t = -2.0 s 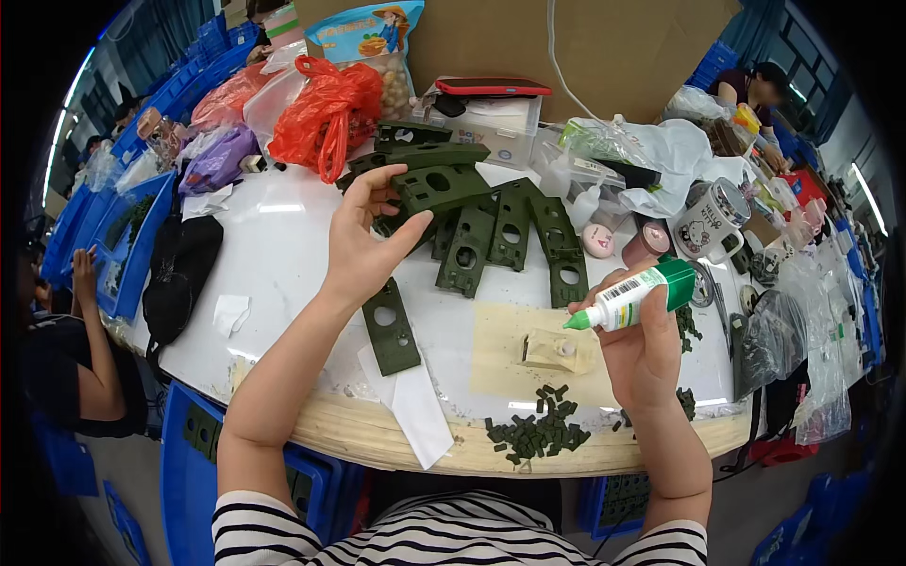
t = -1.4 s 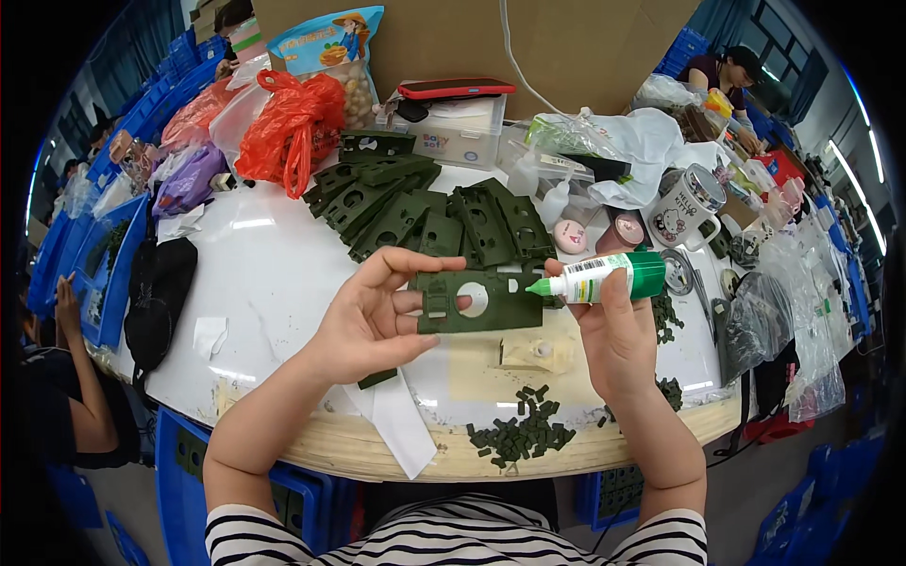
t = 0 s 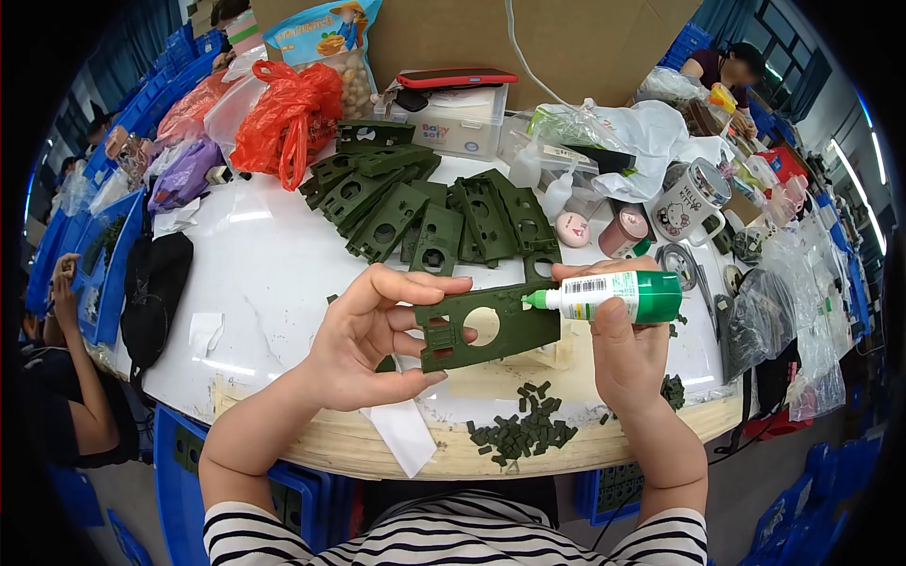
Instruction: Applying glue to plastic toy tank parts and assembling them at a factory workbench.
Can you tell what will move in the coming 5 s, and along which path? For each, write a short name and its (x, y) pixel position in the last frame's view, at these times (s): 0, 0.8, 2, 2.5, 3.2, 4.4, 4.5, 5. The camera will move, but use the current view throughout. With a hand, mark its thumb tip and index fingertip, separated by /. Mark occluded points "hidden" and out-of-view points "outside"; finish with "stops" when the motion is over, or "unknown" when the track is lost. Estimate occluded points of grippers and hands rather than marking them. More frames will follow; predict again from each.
white and green glue bottle: (609, 297) (607, 300) (577, 342) (556, 347) (555, 346) (550, 349) (563, 341) (584, 324)
green plastic tank hull: (488, 325) (486, 323) (468, 406) (475, 407) (474, 406) (471, 404) (471, 403) (461, 398)
left hand: (435, 380)/(431, 298) (433, 380)/(426, 293) (440, 344)/(505, 330) (452, 351)/(507, 335) (452, 350)/(507, 334) (450, 348)/(503, 332) (450, 344)/(507, 329) (431, 331)/(504, 324)
right hand: (605, 303)/(600, 274) (606, 309)/(599, 279) (582, 370)/(560, 314) (546, 378)/(536, 321) (546, 373)/(536, 324) (539, 376)/(530, 324) (558, 365)/(544, 319) (584, 335)/(571, 305)

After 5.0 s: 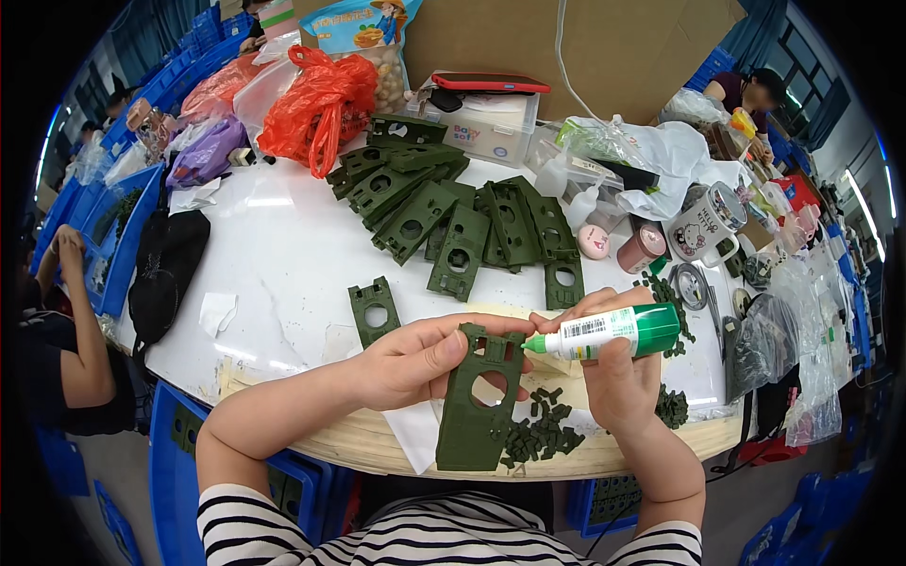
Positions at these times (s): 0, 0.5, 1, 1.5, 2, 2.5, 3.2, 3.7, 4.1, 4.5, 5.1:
white and green glue bottle: (606, 333) (600, 335) (602, 337) (598, 340) (599, 338) (611, 322) (637, 312) (640, 309) (644, 310) (657, 309) (632, 310)
green plastic tank hull: (480, 398) (480, 399) (478, 397) (479, 397) (477, 397) (477, 397) (289, 337) (347, 318) stops
green plastic tank hull: (459, 252) (459, 252) (459, 252) (459, 252) (459, 252) (459, 252) (459, 252) (459, 252) (471, 225) (466, 240) (507, 328)
left hand: (462, 329)/(526, 328) (459, 325)/(523, 324) (459, 324)/(523, 325) (461, 324)/(524, 324) (459, 323)/(523, 326) (455, 328)/(519, 320) (256, 325)/(271, 285) (318, 308)/(334, 277) (481, 294)/(459, 263) (448, 291)/(461, 227) (474, 364)/(501, 295)
right hand: (607, 343)/(593, 314) (600, 348)/(586, 313) (605, 352)/(586, 319) (596, 357)/(584, 319) (602, 352)/(586, 315) (640, 321)/(596, 309) (668, 312)/(626, 292) (673, 311)/(630, 292) (675, 312)/(635, 288) (684, 315)/(647, 289) (649, 314)/(619, 290)

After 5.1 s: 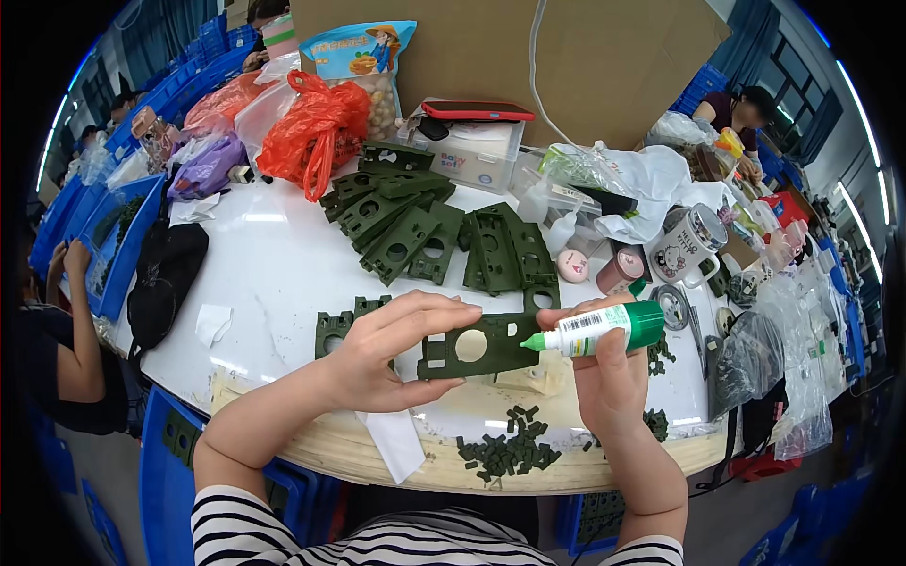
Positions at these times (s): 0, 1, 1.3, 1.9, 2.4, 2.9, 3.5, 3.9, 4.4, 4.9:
white and green glue bottle: (597, 330) (595, 337) (592, 336) (592, 338) (592, 337) (591, 339) (593, 339) (628, 324) (552, 379) (546, 380)
green plastic tank hull: (480, 347) (487, 356) (485, 355) (485, 355) (484, 355) (484, 354) (485, 355) (482, 366) (477, 436) (477, 437)
left hand: (450, 380)/(473, 315) (459, 389)/(475, 320) (459, 388)/(475, 319) (459, 389)/(476, 317) (459, 389)/(476, 317) (457, 391)/(473, 317) (457, 393)/(469, 316) (446, 383)/(466, 290) (463, 416)/(508, 364) (460, 420)/(507, 368)
right hand: (613, 332)/(587, 311) (586, 346)/(588, 318) (585, 344)/(586, 314) (584, 346)/(585, 316) (589, 345)/(587, 316) (586, 350)/(587, 320) (598, 344)/(591, 319) (659, 328)/(619, 310) (550, 415)/(540, 356) (539, 413)/(536, 358)

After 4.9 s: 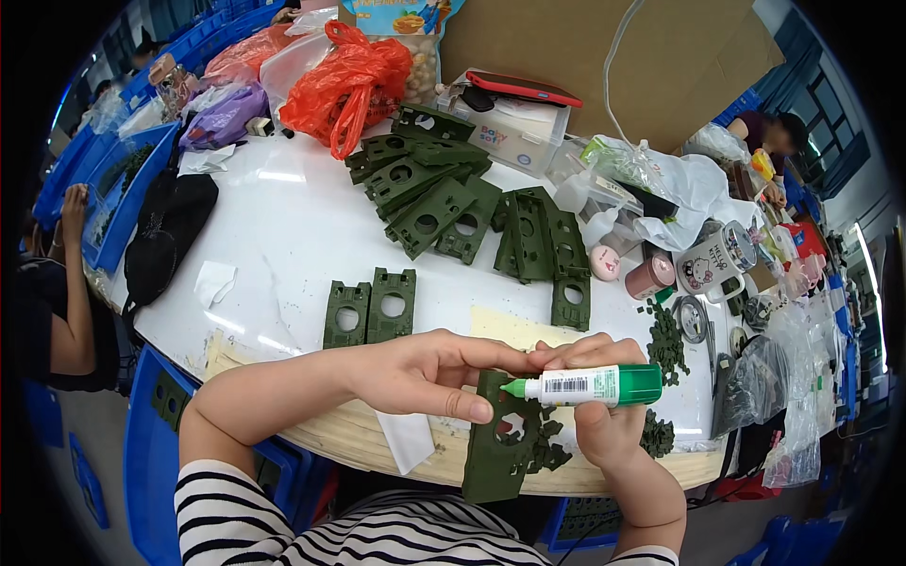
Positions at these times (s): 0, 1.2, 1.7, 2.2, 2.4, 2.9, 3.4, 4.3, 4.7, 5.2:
white and green glue bottle: (586, 386) (586, 388) (586, 388) (621, 369) (618, 370) (615, 370) (616, 371) (615, 374) (639, 345) (647, 346)
green plastic tank hull: (501, 437) (500, 437) (500, 436) (499, 430) (499, 430) (499, 431) (498, 430) (498, 429) (487, 401) (281, 333)
left hand: (484, 417)/(537, 365) (493, 410)/(543, 361) (492, 410)/(540, 364) (485, 406)/(542, 353) (486, 404)/(541, 352) (486, 404)/(540, 352) (486, 402)/(541, 350) (483, 402)/(542, 352) (472, 356)/(523, 302) (269, 300)/(287, 274)
right hand: (577, 422)/(577, 361) (578, 424)/(575, 365) (579, 421)/(575, 363) (633, 384)/(608, 346) (625, 387)/(607, 346) (619, 388)/(605, 348) (624, 387)/(605, 347) (617, 391)/(605, 350) (674, 341)/(629, 331) (683, 342)/(640, 328)

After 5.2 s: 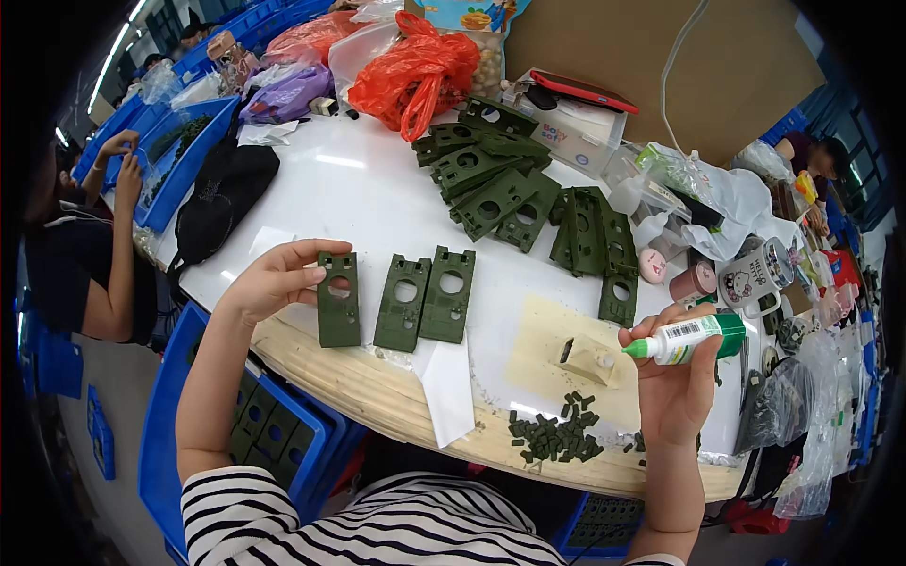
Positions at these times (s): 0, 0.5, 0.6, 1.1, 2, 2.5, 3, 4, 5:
white and green glue bottle: (687, 340) (687, 342) (684, 342) (699, 342) (681, 334) (676, 337) (675, 338) (673, 340) (630, 356)
green plastic tank hull: (338, 299) (367, 296) stops
green plastic tank hull: (493, 204) (493, 204) (493, 204) (534, 191) (572, 319) (572, 321) (572, 319) (572, 319) (544, 394)
left hand: (328, 267)/(347, 245) (396, 245)/(400, 222) (445, 241)/(438, 218) (515, 217)/(524, 186) (547, 329)/(561, 283) (546, 331)/(561, 284) (548, 333)/(563, 285) (549, 330)/(563, 284) (557, 376)/(578, 351)
right hand: (720, 337)/(682, 323) (713, 345)/(681, 324) (709, 345)/(679, 324) (728, 344)/(693, 323) (687, 345)/(675, 313) (670, 345)/(673, 315) (669, 344)/(670, 315) (670, 347)/(667, 320) (620, 378)/(623, 334)

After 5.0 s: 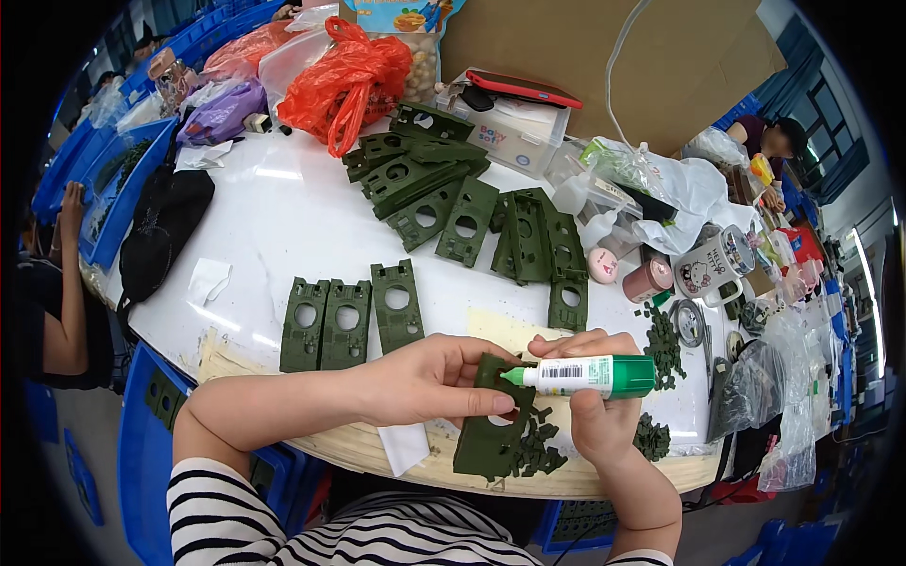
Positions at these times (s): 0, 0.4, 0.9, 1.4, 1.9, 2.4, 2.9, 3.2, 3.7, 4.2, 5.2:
white and green glue bottle: (583, 375) (579, 375) (578, 375) (578, 373) (579, 378) (577, 377) (599, 372) stops
left hand: (507, 400)/(529, 367) (509, 402)/(535, 361) (510, 400)/(533, 366) (510, 402)/(529, 369) (506, 406)/(533, 359) (506, 404)/(530, 359) (509, 396)/(531, 354) (504, 395)/(529, 347) stops
right hand: (574, 400)/(575, 350) (564, 398)/(570, 351) (560, 404)/(569, 351) (567, 400)/(570, 350) (567, 402)/(569, 355) (562, 402)/(567, 354) (597, 390)/(590, 348) (610, 377)/(603, 341) (606, 376)/(605, 341) (607, 377)/(605, 339) (599, 384)/(597, 344)

